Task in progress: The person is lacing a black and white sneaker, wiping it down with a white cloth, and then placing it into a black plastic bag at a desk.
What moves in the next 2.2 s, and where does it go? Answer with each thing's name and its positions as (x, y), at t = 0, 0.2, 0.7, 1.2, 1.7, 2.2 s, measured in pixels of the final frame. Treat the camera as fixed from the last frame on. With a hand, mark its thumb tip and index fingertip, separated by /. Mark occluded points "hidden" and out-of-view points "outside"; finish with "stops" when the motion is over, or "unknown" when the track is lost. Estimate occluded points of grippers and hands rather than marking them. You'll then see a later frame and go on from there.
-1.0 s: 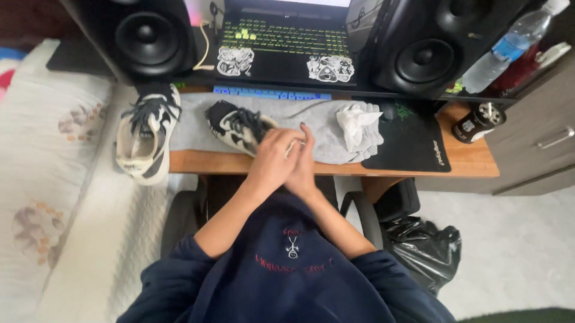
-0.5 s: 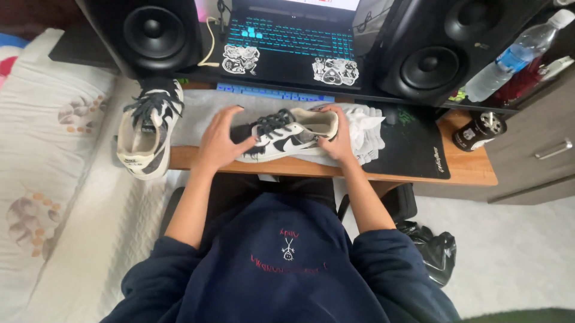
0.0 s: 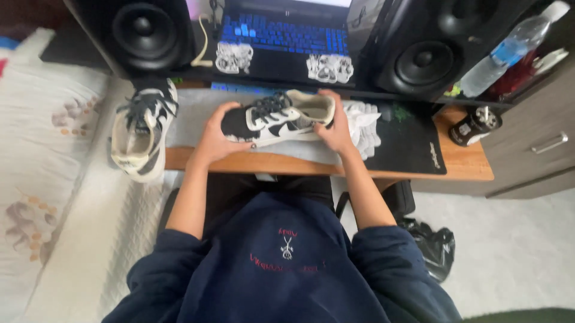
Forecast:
black and white sneaker: (279, 120) (275, 115) (278, 120) (302, 128) (306, 135) (302, 135)
crumpled white cloth: (361, 123) (361, 123) (378, 134) (312, 147) (285, 142) (340, 132)
left hand: (251, 150)/(238, 107) (249, 149)/(232, 111) (253, 151)/(235, 119) (277, 153)/(261, 135) (279, 156)/(264, 132) (278, 155)/(264, 130)
right hand: (312, 128)/(322, 93) (329, 126)/(342, 97) (368, 133)/(376, 127) (313, 144)/(315, 127) (305, 148)/(300, 133) (343, 139)/(340, 130)

